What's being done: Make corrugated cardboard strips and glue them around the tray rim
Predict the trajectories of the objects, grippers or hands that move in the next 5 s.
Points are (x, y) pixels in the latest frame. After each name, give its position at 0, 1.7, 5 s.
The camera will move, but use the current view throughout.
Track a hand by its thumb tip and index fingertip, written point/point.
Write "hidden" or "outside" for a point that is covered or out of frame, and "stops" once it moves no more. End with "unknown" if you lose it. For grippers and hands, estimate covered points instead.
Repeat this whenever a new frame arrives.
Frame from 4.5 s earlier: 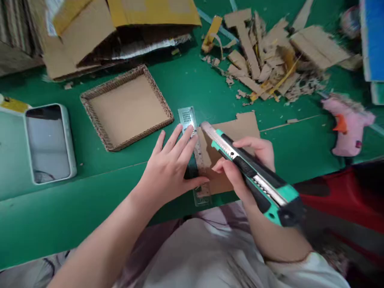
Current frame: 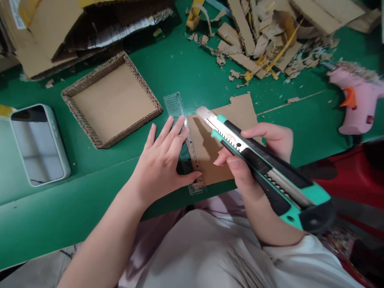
green and black utility knife: (264, 168) (292, 163) (269, 163)
right hand: (223, 159)/(244, 137) (268, 153)/(284, 130) (228, 154)/(248, 130)

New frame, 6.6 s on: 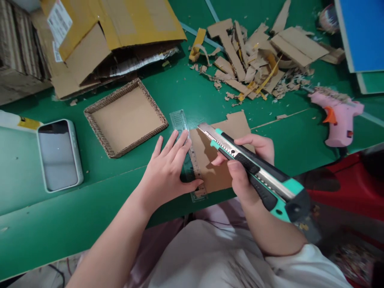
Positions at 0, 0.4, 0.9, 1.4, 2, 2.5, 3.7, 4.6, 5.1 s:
green and black utility knife: (253, 170) (243, 171) (230, 172) (238, 154) (257, 108) (246, 102) (249, 105) (238, 108) (240, 102)
right hand: (222, 164)/(236, 143) (211, 167)/(223, 148) (204, 169)/(211, 153) unknown

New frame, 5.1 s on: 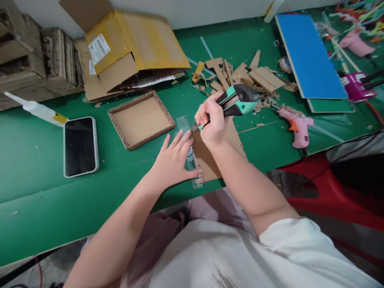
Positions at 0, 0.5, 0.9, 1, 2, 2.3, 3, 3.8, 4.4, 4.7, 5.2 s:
green and black utility knife: (228, 106) (227, 106) (227, 104) (230, 102) (282, 133) (275, 155) (249, 159) (222, 162) (224, 164) (221, 167) (227, 168)
right hand: (210, 95)/(207, 108) (212, 93)/(210, 109) (214, 93)/(210, 108) (216, 92)/(210, 106) (285, 116)/(255, 124) (262, 143)/(262, 141) unknown

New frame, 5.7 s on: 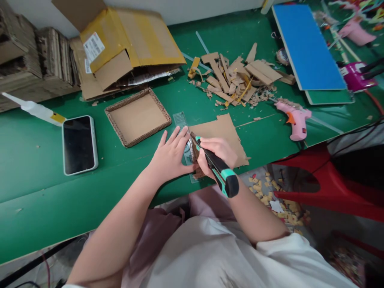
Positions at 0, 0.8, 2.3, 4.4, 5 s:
green and black utility knife: (215, 163) (221, 164) (226, 168) (218, 170) (218, 169)
right hand: (201, 149)/(199, 146) (206, 151)/(205, 148) (208, 153)/(207, 151) (196, 156)/(196, 154) (200, 156)/(198, 152)

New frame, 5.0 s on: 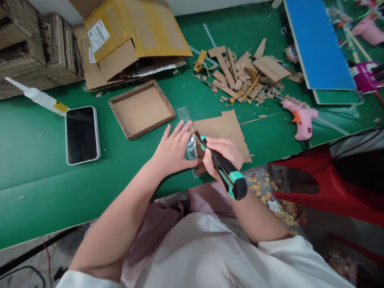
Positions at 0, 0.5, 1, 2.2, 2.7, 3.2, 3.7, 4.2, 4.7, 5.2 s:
green and black utility knife: (221, 164) (225, 167) (239, 176) (254, 173) (242, 167) (232, 167) (230, 158) (231, 167) (227, 167) (232, 174)
right hand: (204, 151)/(202, 147) (208, 151)/(208, 148) (220, 161)/(223, 156) (234, 157)/(238, 154) (222, 152)/(223, 149) (213, 153)/(215, 149) (211, 144)/(209, 142) (213, 150)/(213, 148) (210, 150)/(209, 149) (214, 158)/(215, 155)

